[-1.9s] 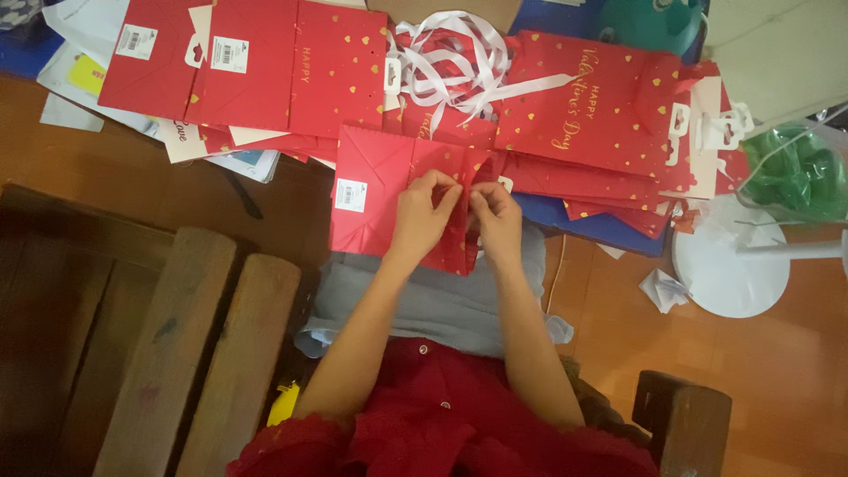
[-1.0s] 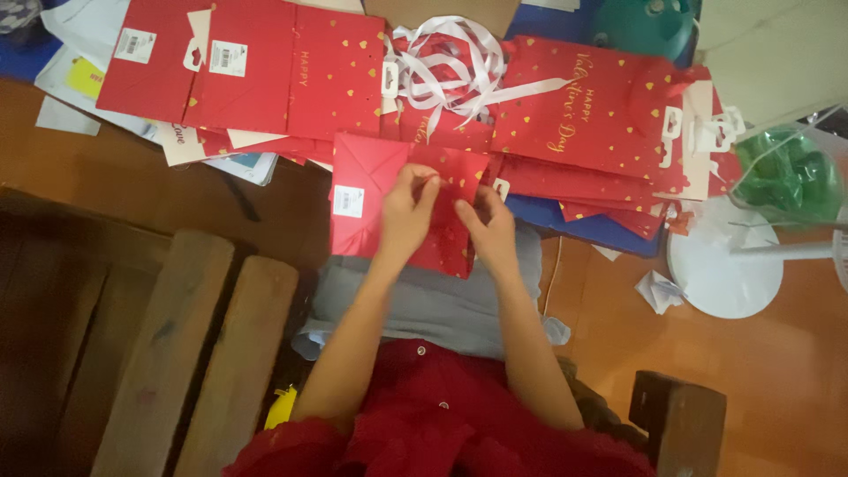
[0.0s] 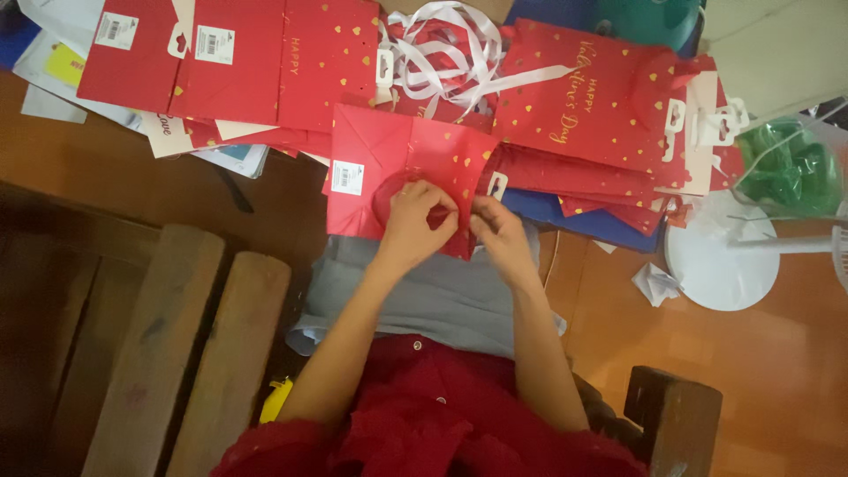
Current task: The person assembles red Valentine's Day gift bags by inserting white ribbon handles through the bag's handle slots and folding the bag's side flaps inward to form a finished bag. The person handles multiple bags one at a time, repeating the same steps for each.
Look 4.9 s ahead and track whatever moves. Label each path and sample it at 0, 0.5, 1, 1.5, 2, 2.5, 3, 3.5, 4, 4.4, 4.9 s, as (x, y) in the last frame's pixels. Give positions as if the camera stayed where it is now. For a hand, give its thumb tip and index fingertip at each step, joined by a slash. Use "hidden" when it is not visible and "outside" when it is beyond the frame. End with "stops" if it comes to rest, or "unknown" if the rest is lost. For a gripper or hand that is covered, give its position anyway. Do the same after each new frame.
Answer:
red Valentine gift bag with barcode sticker: (405, 179) (403, 177) (399, 175) (399, 173) (400, 170) (402, 168) (402, 167) (401, 163) stops
red ribbon handle: (386, 192) (428, 195) (429, 186) (446, 213) (452, 204) (463, 199) (460, 207) (451, 206) (450, 202) (448, 197) (464, 186)
left hand: (456, 217)/(450, 210) (455, 193)/(444, 191) (443, 178)/(435, 188) (439, 179)/(430, 192) (438, 178)/(431, 195) (436, 172)/(426, 190) (433, 172)/(425, 188) (434, 170)/(425, 185) (432, 168)/(424, 184) (432, 170)/(425, 186) (438, 160)/(429, 179)
right hand: (472, 216)/(464, 200) (460, 220)/(461, 190) (445, 221)/(447, 202) (447, 219)/(449, 209) (458, 211)/(460, 195) (469, 199)/(470, 195) (459, 205)/(461, 196) (452, 207)/(456, 200) (449, 206)/(453, 195) (450, 208)/(453, 185) (476, 182)/(477, 180)

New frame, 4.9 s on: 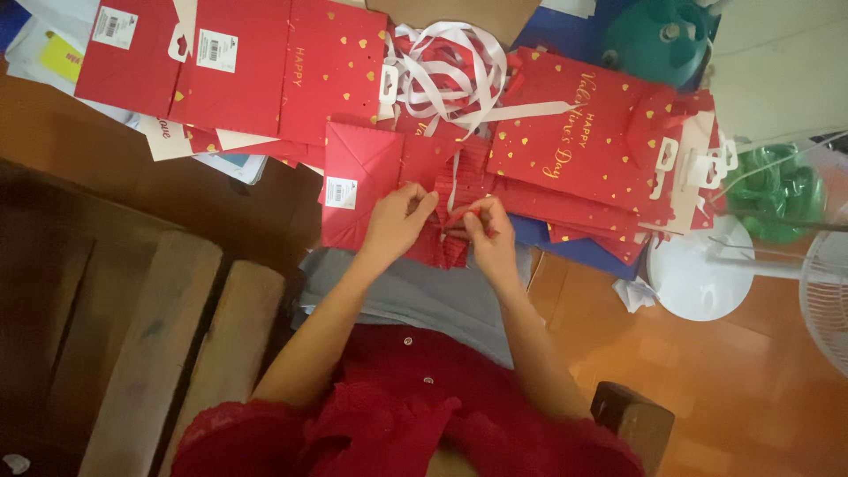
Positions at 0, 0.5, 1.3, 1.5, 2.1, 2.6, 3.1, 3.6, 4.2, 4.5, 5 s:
red ribbon handle: (458, 215) (483, 218) (461, 212) (453, 214) (455, 215) (452, 213) (454, 218) stops
left hand: (435, 193)/(425, 208) (450, 190)/(436, 193) (441, 192)/(435, 195) (441, 192)/(435, 194) (446, 192)/(437, 193) (448, 191)/(441, 196) (447, 233)/(443, 224) (447, 226)/(441, 221) (438, 223)/(441, 216) (438, 225)/(442, 218) (441, 235)/(438, 231)
right hand: (470, 212)/(471, 210) (510, 217)/(529, 202) (469, 222)/(476, 206) (459, 226)/(463, 218) (462, 223)/(464, 218) (461, 226)/(463, 220) (463, 225)/(463, 221) (471, 222)/(472, 210) (462, 229)/(463, 218) (465, 228)/(461, 223) (465, 233)/(458, 224)

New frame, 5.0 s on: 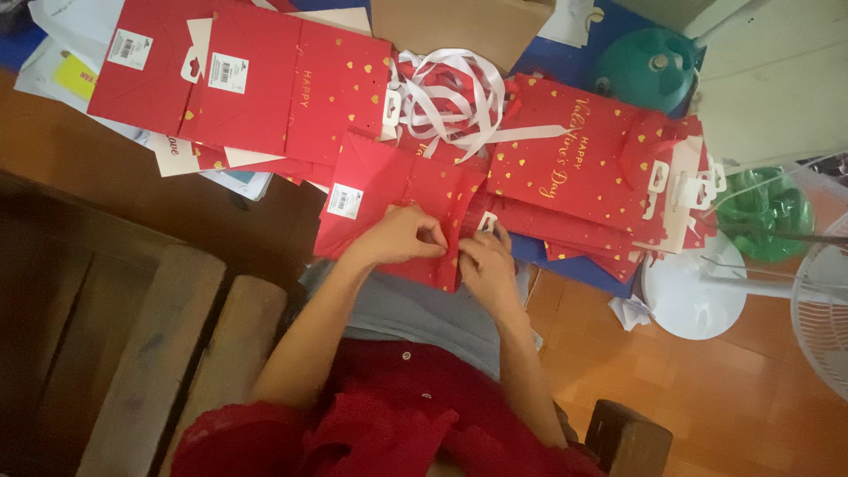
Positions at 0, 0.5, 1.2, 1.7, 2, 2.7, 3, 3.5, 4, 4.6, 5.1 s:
red Valentine gift bag with barcode sticker: (399, 208) (400, 208) (398, 205) (397, 207) (391, 214) (369, 190) (369, 217) (334, 92) (325, 95) stops
red ribbon handle: (453, 241) (454, 241) (457, 244) (487, 266) (497, 167) (457, 113) stops
red Valentine gift bag with gold lettering and white hang tab: (431, 151) (431, 151) (431, 151) (431, 151) (431, 151) (431, 151) (431, 151) (431, 151) (392, 211) (402, 213) (403, 212)
left hand: (442, 255)/(439, 250) (444, 254)/(439, 251) (455, 254)/(441, 230) (440, 245)/(435, 229) (430, 231)/(425, 214) (412, 205)/(401, 190) (418, 220)/(410, 201) (397, 212)/(394, 207) (437, 237)/(440, 219) (457, 214)/(456, 189) (474, 229)/(461, 215)
right hand: (466, 253)/(459, 244) (464, 254)/(461, 250) (453, 255)/(457, 248) (486, 225)/(486, 220) (554, 154)/(551, 147) (437, 257)/(460, 200) (462, 220)/(452, 205) (429, 168)/(430, 140) (481, 213)/(479, 198) (489, 237)/(493, 219) (485, 239)/(495, 212)

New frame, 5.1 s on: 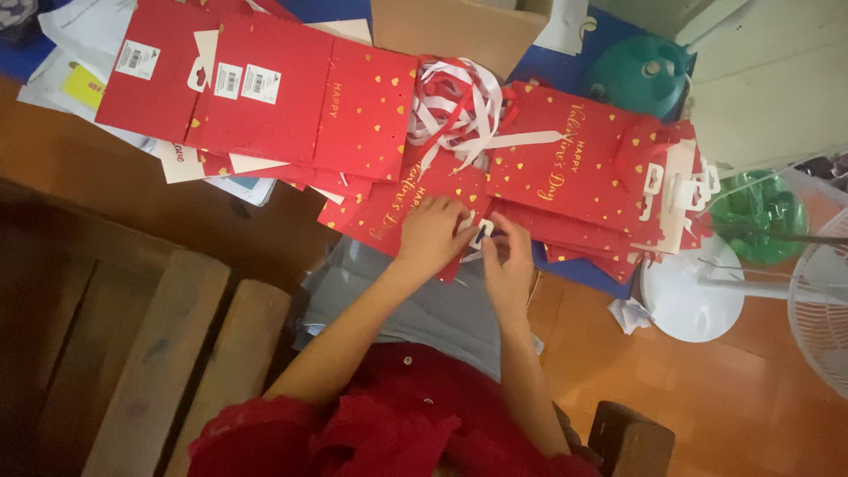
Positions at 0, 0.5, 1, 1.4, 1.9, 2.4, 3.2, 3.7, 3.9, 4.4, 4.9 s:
white ribbon handle: (466, 221) (466, 233) (452, 244) (442, 245) (442, 244) (446, 239) (445, 229) (438, 229) (439, 229) (441, 224) (439, 222)
left hand: (475, 232)/(462, 218) (466, 243)/(455, 243) (461, 231)/(454, 235) (445, 226)/(435, 230) (445, 229)/(434, 230) (453, 227)/(438, 229) (449, 218)/(447, 219) (452, 210)/(451, 213) (452, 215)/(449, 216) (445, 207)/(443, 210) (447, 207)/(442, 209)
right hand: (486, 241)/(495, 215) (474, 241)/(477, 218) (481, 241)/(473, 225) (455, 228)/(455, 225) (465, 229)/(468, 232) stops

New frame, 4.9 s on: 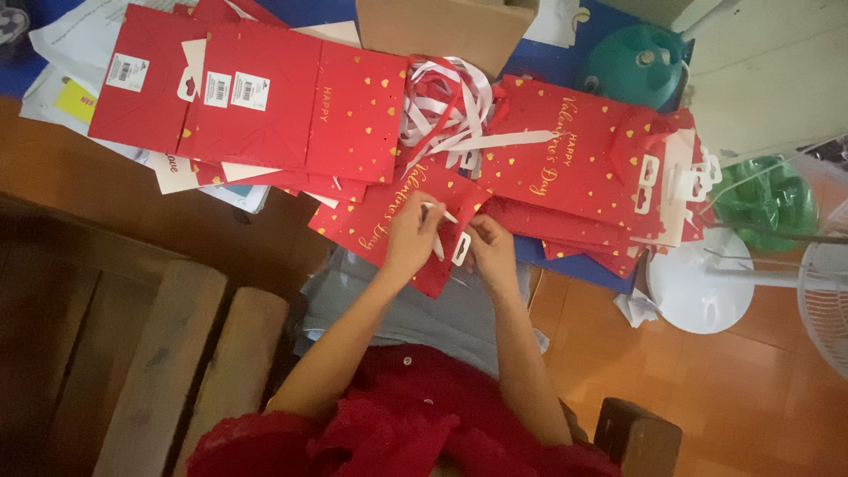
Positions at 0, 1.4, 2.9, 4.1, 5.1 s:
white ribbon handle: (436, 220) (431, 202) (423, 197) stops
left hand: (443, 205)/(438, 207) (459, 223)/(451, 223) (457, 221)/(446, 219) (449, 237)/(437, 232) (443, 238)/(433, 235)
right hand: (466, 225)/(460, 227) (467, 224)/(461, 225) (465, 225)/(459, 228) (465, 226)/(461, 225) (448, 264)/(456, 237)

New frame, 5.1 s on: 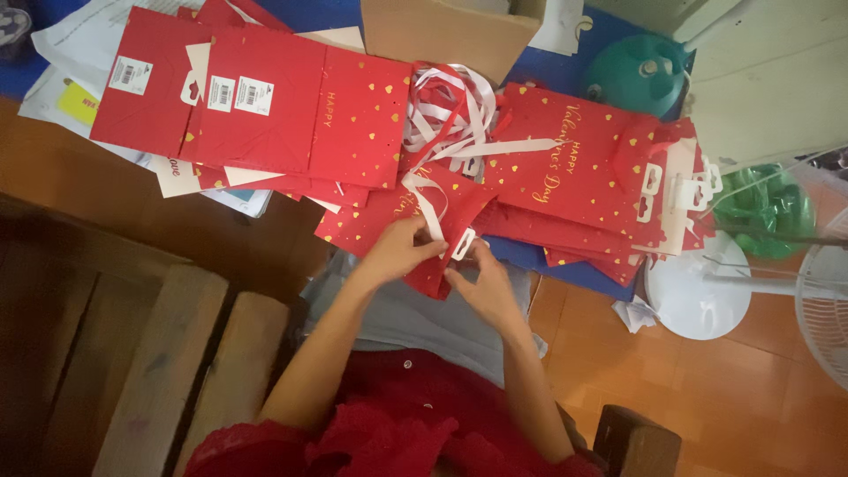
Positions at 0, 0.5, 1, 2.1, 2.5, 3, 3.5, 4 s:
white ribbon handle: (425, 203) (427, 205) (425, 210) (425, 216) (426, 221) (428, 225) (427, 231) (426, 232)
left hand: (443, 246)/(433, 242) (451, 265)/(443, 246) (443, 265)/(439, 251) (442, 262)/(437, 245) stops
right hand: (449, 272)/(457, 245) (447, 266)/(460, 242) (457, 268)/(457, 245) (456, 266)/(459, 255) (453, 267)/(458, 261) (448, 264)/(452, 254) (451, 265)/(458, 253) (458, 258)/(465, 256)

